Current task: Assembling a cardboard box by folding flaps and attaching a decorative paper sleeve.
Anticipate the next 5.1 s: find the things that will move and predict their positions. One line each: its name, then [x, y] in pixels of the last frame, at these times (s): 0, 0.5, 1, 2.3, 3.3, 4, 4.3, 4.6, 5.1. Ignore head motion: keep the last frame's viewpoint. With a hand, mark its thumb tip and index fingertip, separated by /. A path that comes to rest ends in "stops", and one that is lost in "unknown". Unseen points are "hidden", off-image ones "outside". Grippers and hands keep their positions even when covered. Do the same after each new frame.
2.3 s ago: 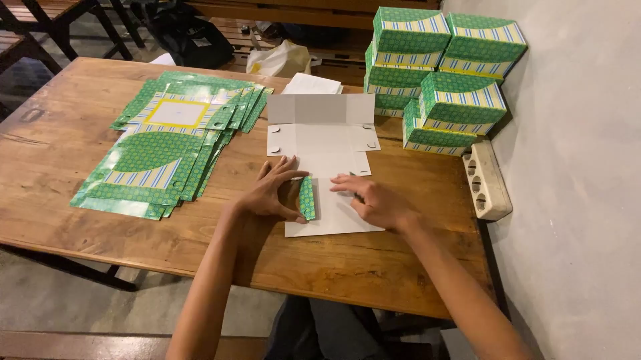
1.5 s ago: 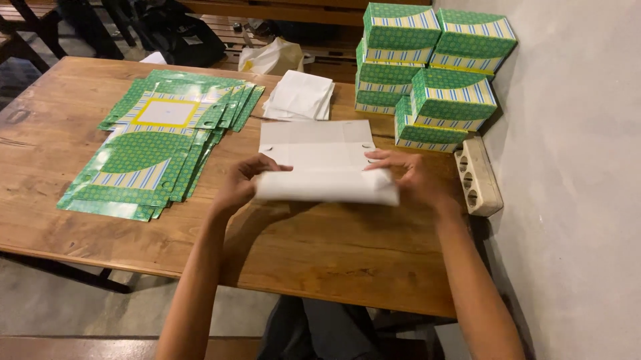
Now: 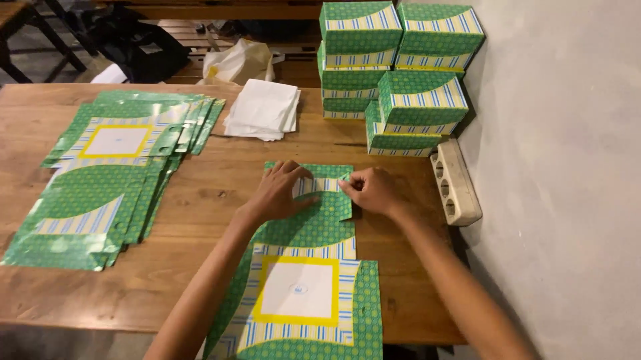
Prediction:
flat green-patterned cardboard box blank with white inside: [303, 258] [306, 244] [308, 248] [307, 251] [306, 250] [307, 251] [306, 251] [306, 251] [320, 254]
left hand: [315, 201]/[311, 179] [328, 213]/[322, 173] [331, 212]/[327, 166] [331, 207]/[331, 180] [332, 206]/[331, 180] [332, 206]/[330, 180] [331, 206]/[329, 180] [310, 187]/[312, 161] [271, 173]/[264, 157]
right hand: [341, 186]/[353, 196] [345, 179]/[351, 190] [345, 185]/[346, 184] [334, 222]/[341, 162] [340, 177]/[340, 164] [329, 214]/[339, 163] [331, 204]/[337, 164] [338, 184]/[335, 164] [324, 209]/[312, 184]

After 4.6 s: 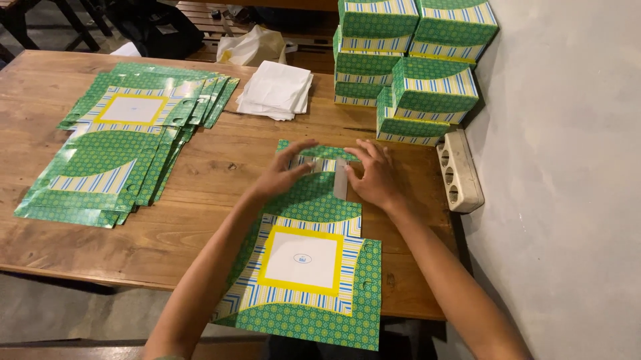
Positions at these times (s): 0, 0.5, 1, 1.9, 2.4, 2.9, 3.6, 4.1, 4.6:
flat green-patterned cardboard box blank with white inside: [309, 233] [322, 238] [333, 241] [335, 236] stops
left hand: [317, 169]/[321, 144] [280, 155]/[275, 139] [301, 181]/[282, 154] [282, 167]/[272, 139] [311, 183]/[309, 156] [308, 162]/[307, 148] [306, 199]/[312, 155] [303, 183]/[306, 152] [308, 165]/[303, 142]
right hand: [346, 169]/[344, 149] [330, 192]/[320, 167] [338, 192]/[325, 169] [340, 174]/[341, 166] [324, 180]/[316, 159] [317, 186]/[312, 165] stops

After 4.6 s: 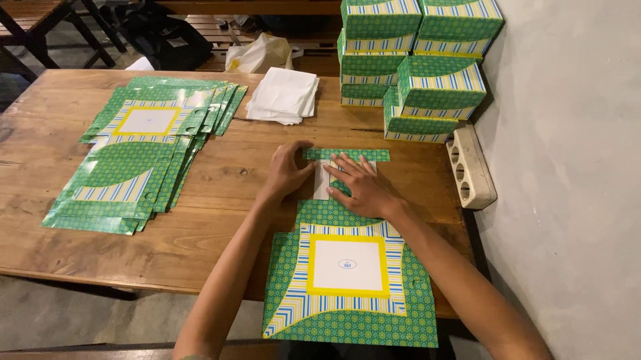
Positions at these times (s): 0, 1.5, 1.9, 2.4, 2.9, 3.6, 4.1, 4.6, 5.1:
flat green-patterned cardboard box blank with white inside: [348, 237] [348, 237] [348, 237] [347, 236] [348, 236] [341, 236] [332, 214] [333, 172] [326, 195]
left hand: [317, 167]/[312, 145] [317, 188]/[317, 146] [316, 174]/[311, 146] [316, 163]/[308, 147] [317, 190]/[313, 154] [312, 182]/[312, 165] [300, 161]/[297, 144] [287, 158]/[279, 157] [302, 224]/[316, 217]
right hand: [326, 188]/[323, 168] [326, 188]/[323, 167] [326, 188]/[322, 167] [326, 188]/[323, 168] [325, 188]/[323, 167] [395, 181]/[407, 152] [374, 166]/[387, 182] [391, 170]/[377, 147] [383, 219]/[353, 211]

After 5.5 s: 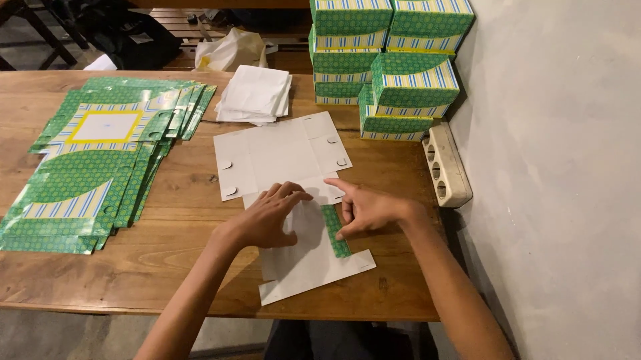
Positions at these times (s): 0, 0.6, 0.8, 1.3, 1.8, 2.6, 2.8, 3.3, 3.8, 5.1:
left hand: [293, 240]/[308, 203] [340, 227]/[323, 161] [338, 226]/[325, 164] [324, 218]/[326, 170] [320, 200]/[311, 154] [320, 194]/[314, 155] [316, 183]/[315, 155] stops
right hand: [342, 243]/[326, 181] [342, 183]/[341, 180] [341, 181]/[340, 178] [321, 193]/[319, 188] [330, 189]/[326, 173] [327, 198]/[328, 166] [324, 204]/[327, 166] [323, 206]/[325, 166] [324, 187]/[325, 166] [326, 183]/[326, 166]

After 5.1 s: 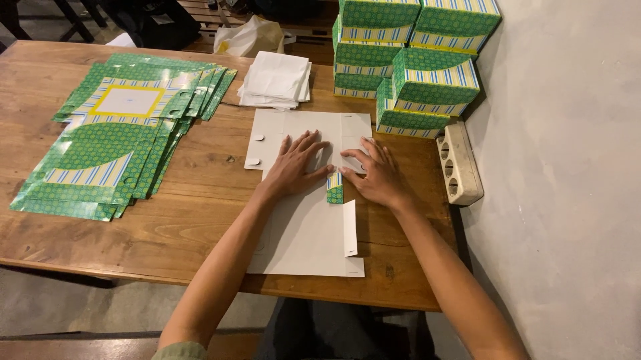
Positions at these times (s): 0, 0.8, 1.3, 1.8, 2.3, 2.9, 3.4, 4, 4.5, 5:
flat green-patterned cardboard box blank with white inside: [306, 188] [306, 188] [307, 189] [308, 188] [308, 189] [307, 187] [308, 187] [308, 188] [315, 186] [326, 193]
left hand: [330, 169]/[330, 144] [331, 168]/[330, 144] [330, 169]/[330, 144] [339, 210]/[331, 154] [354, 219]/[335, 155] [282, 156]/[257, 155] [269, 163]/[256, 162] [281, 172]/[284, 172] [292, 185]/[291, 171] [295, 187]/[297, 170]
right hand: [341, 171]/[342, 155] [336, 202]/[341, 154] [339, 180]/[342, 155] [341, 173]/[343, 156] [333, 182]/[338, 162] [325, 178]/[328, 157] [326, 178]/[329, 159] [327, 180]/[329, 160] [332, 180]/[334, 158] [309, 189]/[309, 168]

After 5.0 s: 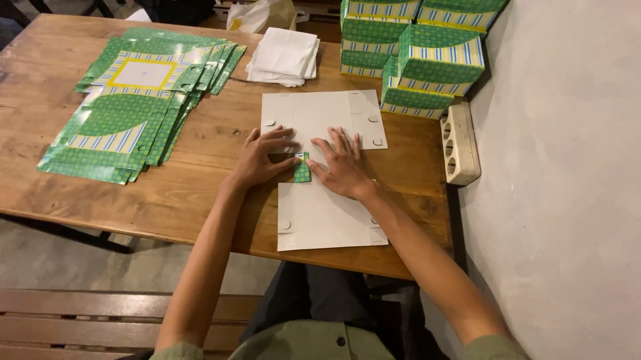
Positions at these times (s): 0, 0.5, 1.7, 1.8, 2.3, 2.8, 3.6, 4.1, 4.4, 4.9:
flat green-patterned cardboard box blank with white inside: [327, 167] [326, 166] [319, 183] [317, 185] [319, 186] [325, 185] stops
left hand: [297, 160]/[299, 144] [299, 150]/[303, 127] [294, 164]/[302, 137] [295, 163]/[300, 136] [288, 167]/[292, 134] [294, 180]/[292, 135] [293, 191]/[294, 136] [294, 169]/[295, 135] [293, 192]/[294, 136] [290, 198]/[295, 136]
right hand: [310, 162]/[312, 142] [308, 166]/[307, 142] [297, 167]/[301, 143] [297, 169]/[302, 144] [299, 169]/[301, 147] [302, 164]/[303, 144] stops

